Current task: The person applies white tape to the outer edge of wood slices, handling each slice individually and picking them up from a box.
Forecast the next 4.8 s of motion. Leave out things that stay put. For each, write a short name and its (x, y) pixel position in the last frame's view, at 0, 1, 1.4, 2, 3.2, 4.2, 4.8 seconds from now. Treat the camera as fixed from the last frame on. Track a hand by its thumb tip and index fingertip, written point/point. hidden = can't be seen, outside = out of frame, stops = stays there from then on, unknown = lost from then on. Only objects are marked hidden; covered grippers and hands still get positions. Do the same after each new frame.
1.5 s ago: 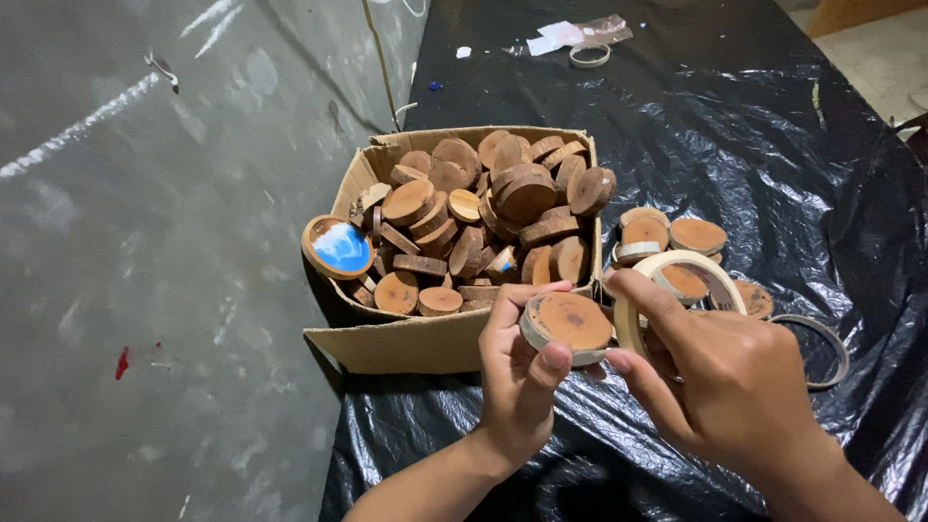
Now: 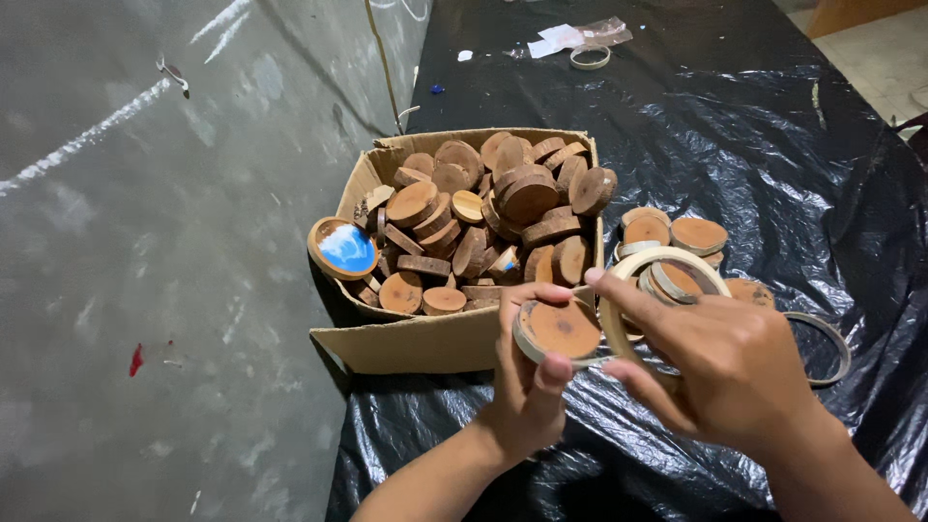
wood slice with dark marks and taped edge: (558, 331) (556, 315) (561, 304) (568, 308) (569, 324) (570, 314) (580, 310)
left hand: (564, 361)/(566, 307) (570, 321)/(569, 292) (558, 309)/(562, 262) (565, 318)/(567, 267) (600, 356)/(563, 283) (573, 339)/(551, 281) (609, 359)/(557, 272)
right hand: (608, 369)/(596, 285) (592, 338)/(580, 293) (607, 335)/(589, 290) (609, 329)/(594, 284) (604, 355)/(594, 286) (617, 327)/(609, 275) (611, 346)/(604, 277)

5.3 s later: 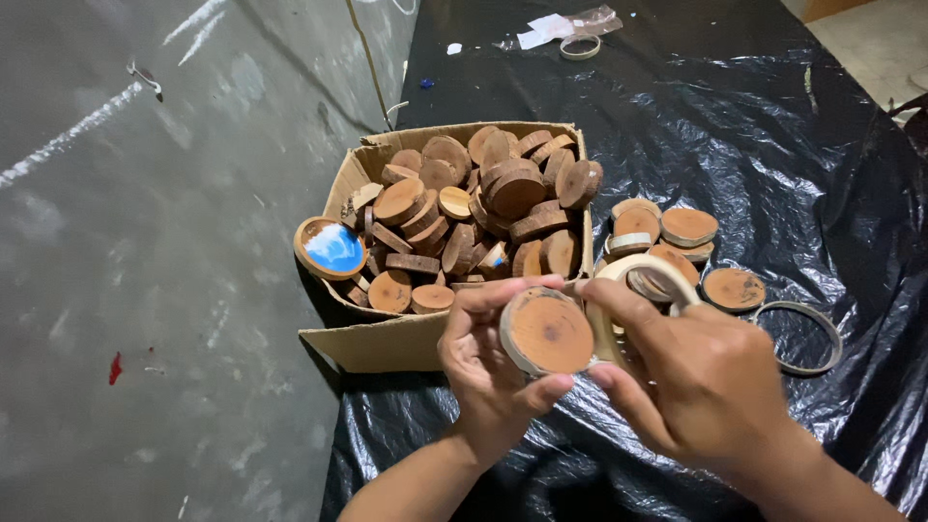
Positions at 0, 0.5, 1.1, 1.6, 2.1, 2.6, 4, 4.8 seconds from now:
white masking tape roll: (645, 310) (665, 316) (669, 313) (669, 312) (673, 311) (687, 313) (680, 315) (690, 312)
wood slice with dark marks and taped edge: (548, 334) (565, 336) (567, 325) (561, 327) (570, 329) (573, 326) (574, 349) (565, 343)
left hand: (567, 381)/(522, 293) (573, 391)/(542, 297) (536, 348)/(549, 281) (583, 377)/(548, 286) (587, 378)/(554, 285) (606, 370)/(554, 281) (594, 393)/(568, 299) (603, 383)/(558, 294)
right hand: (591, 368)/(591, 290) (609, 371)/(600, 299) (611, 358)/(604, 290) (621, 360)/(602, 285) (619, 356)/(609, 276) (617, 352)/(619, 280) (623, 367)/(624, 269) (612, 363)/(620, 269)

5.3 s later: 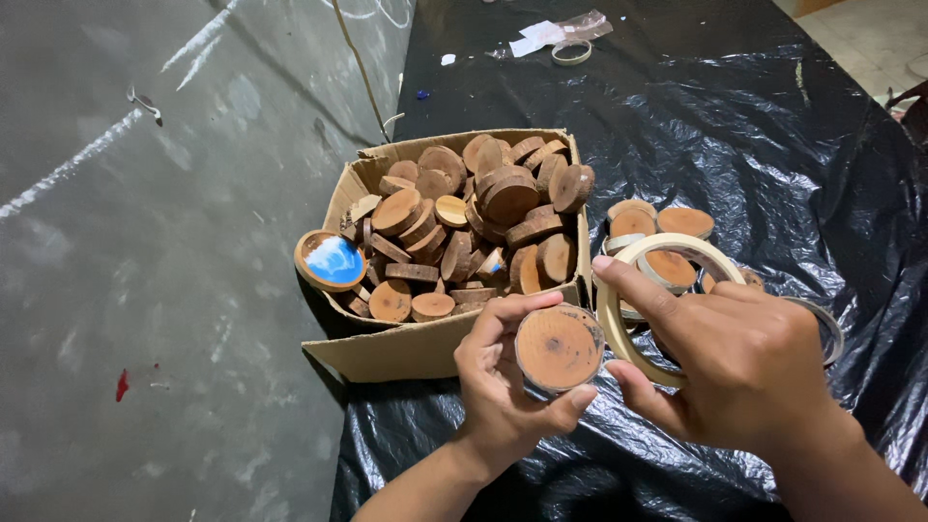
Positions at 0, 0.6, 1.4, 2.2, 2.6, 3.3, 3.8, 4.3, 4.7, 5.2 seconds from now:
white masking tape roll: (671, 307) (669, 312) (653, 310) (635, 316) (608, 318) (609, 357) (621, 357) (625, 324) (627, 302) (609, 312)
wood slice with dark marks and taped edge: (558, 348) (542, 328) (541, 334) (533, 333) (510, 348) (513, 405) (522, 414) (536, 362) (529, 345) (556, 343)
left hand: (589, 390)/(555, 300) (579, 362)/(558, 289) (571, 358)/(533, 258) (564, 362)/(541, 287) (542, 364)/(520, 301) (555, 460)/(528, 351) (565, 482)/(535, 361) (558, 397)/(576, 322) (541, 355)/(567, 319) (522, 333)/(580, 318)
right hand: (605, 360)/(607, 267) (586, 346)/(589, 310) (591, 351)/(588, 348) (576, 346)/(581, 351) (557, 364)/(554, 360) (570, 429)/(594, 437) (586, 423)/(606, 442) (609, 404)/(640, 389) (613, 366)/(628, 359) (554, 384)/(620, 328)

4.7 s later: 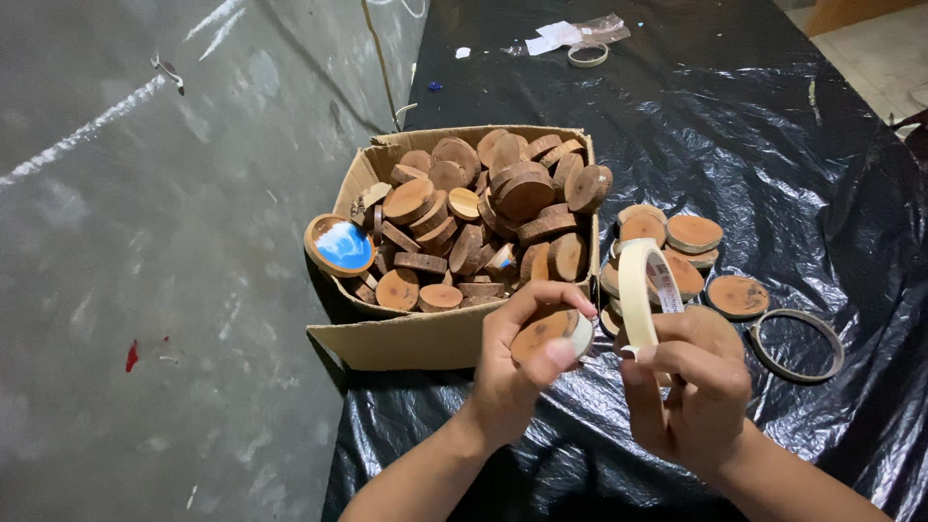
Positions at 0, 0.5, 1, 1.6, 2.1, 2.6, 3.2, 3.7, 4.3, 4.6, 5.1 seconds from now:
white masking tape roll: (650, 302) (633, 310) (706, 229) (691, 242) (724, 227) (626, 213) (629, 265) (649, 257) (672, 239) (651, 244) (613, 288)
wood slice with dark marks and taped edge: (551, 338) (559, 340) (569, 254) (618, 274) (611, 262) stops
reddish wood slice with dark center: (587, 188) (587, 188) (587, 188) (587, 188) (587, 188) (588, 188) (568, 276) (544, 444) (577, 412) (572, 375) (516, 337)
left hand: (565, 348)/(589, 315) (548, 326)/(599, 315) (558, 272)/(550, 227) (498, 271)/(486, 253) (546, 273)/(539, 266) (545, 271)/(544, 263) (576, 299)/(570, 230) (573, 298)/(576, 270) (561, 453)/(578, 425) (579, 421)/(592, 365) (571, 375)/(587, 298)
right hand: (632, 364)/(648, 358) (571, 380)/(644, 327) (648, 239)/(704, 210) (666, 263)/(680, 246) (685, 225)/(709, 207) (598, 230)/(617, 201) (635, 278)/(641, 239) (633, 277)/(653, 237) (700, 239)/(705, 220) (663, 275)/(680, 237) (607, 337)/(614, 294)

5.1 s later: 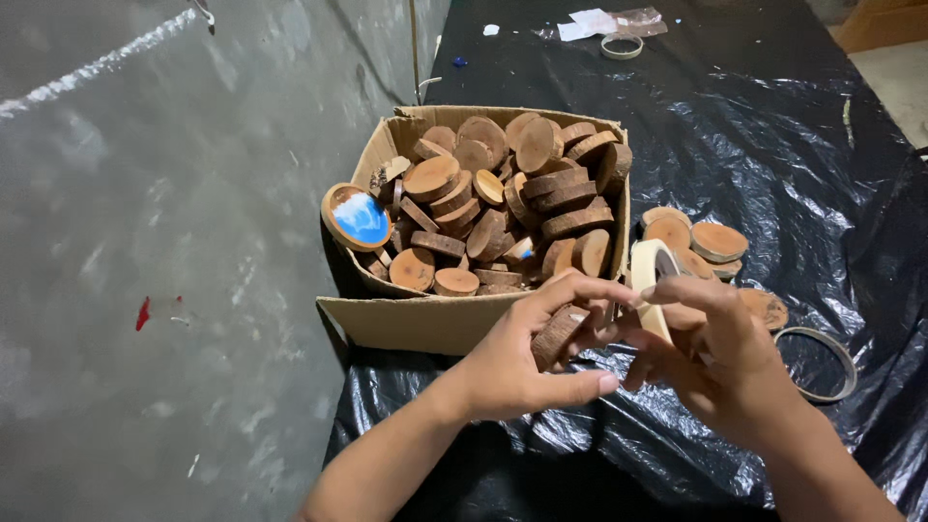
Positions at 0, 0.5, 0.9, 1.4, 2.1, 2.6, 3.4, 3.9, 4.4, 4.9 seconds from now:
white masking tape roll: (655, 293) (636, 291) (660, 287) (703, 260) (691, 277) (648, 298) (650, 304) (657, 306) (664, 311) (685, 329)
reddish wood slice with dark center: (560, 335) (569, 337) (569, 334) (535, 288) (592, 293) (586, 297) (587, 300) stops
left hand: (613, 380)/(634, 301) (618, 388)/(618, 333) (618, 372)/(621, 326) (518, 264)/(543, 242) (564, 291)/(584, 251) (590, 328)/(553, 269) (605, 342)/(547, 273) (621, 356)/(555, 282) (608, 339)/(557, 278) (617, 343)/(559, 281)
right hand: (640, 342)/(658, 299) (625, 346)/(605, 304) (636, 337)/(612, 323) (711, 294)/(693, 289) (677, 303)/(662, 305) (631, 329)/(623, 337) (631, 334)/(633, 347) (638, 333)/(641, 354) (623, 339)/(629, 350) (626, 350)/(633, 346)

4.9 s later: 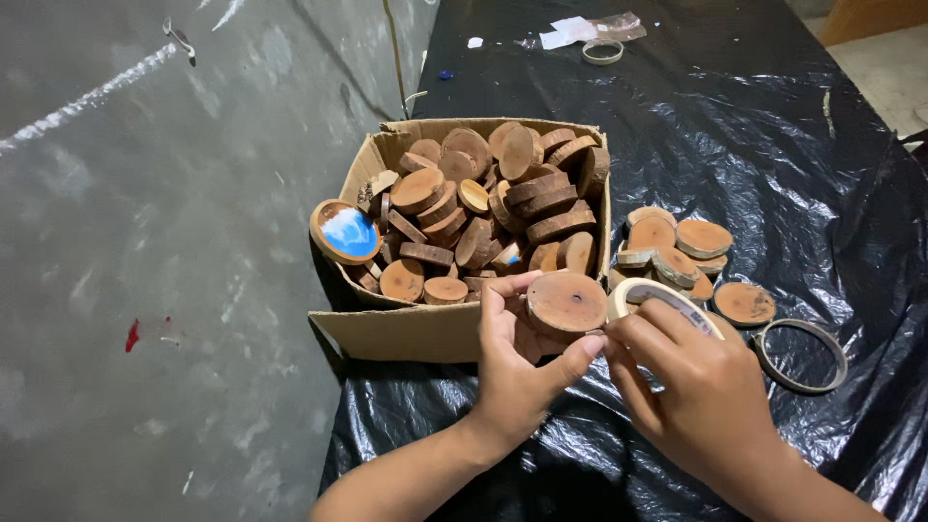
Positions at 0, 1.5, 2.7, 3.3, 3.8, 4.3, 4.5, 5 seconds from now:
white masking tape roll: (664, 325) (693, 303) (694, 313) (699, 310) (700, 307) (705, 303) stops
reddish wood slice with dark center: (566, 306) (562, 322) (564, 324) (562, 315) (579, 326) (577, 330) (577, 330) (585, 320)
left hand: (596, 342)/(540, 284) (570, 352)/(537, 296) (544, 329)/(539, 288) (580, 359)/(546, 279) (581, 367)/(570, 292) (579, 363)/(563, 295) (580, 368)/(567, 296) (577, 351)/(586, 283)
right hand: (608, 349)/(614, 344) (618, 332)/(617, 323) (615, 348)/(617, 335) (641, 347)/(623, 295) (636, 345)/(619, 293) (635, 345)/(621, 297) (634, 345)/(621, 316) (627, 346)/(620, 285)

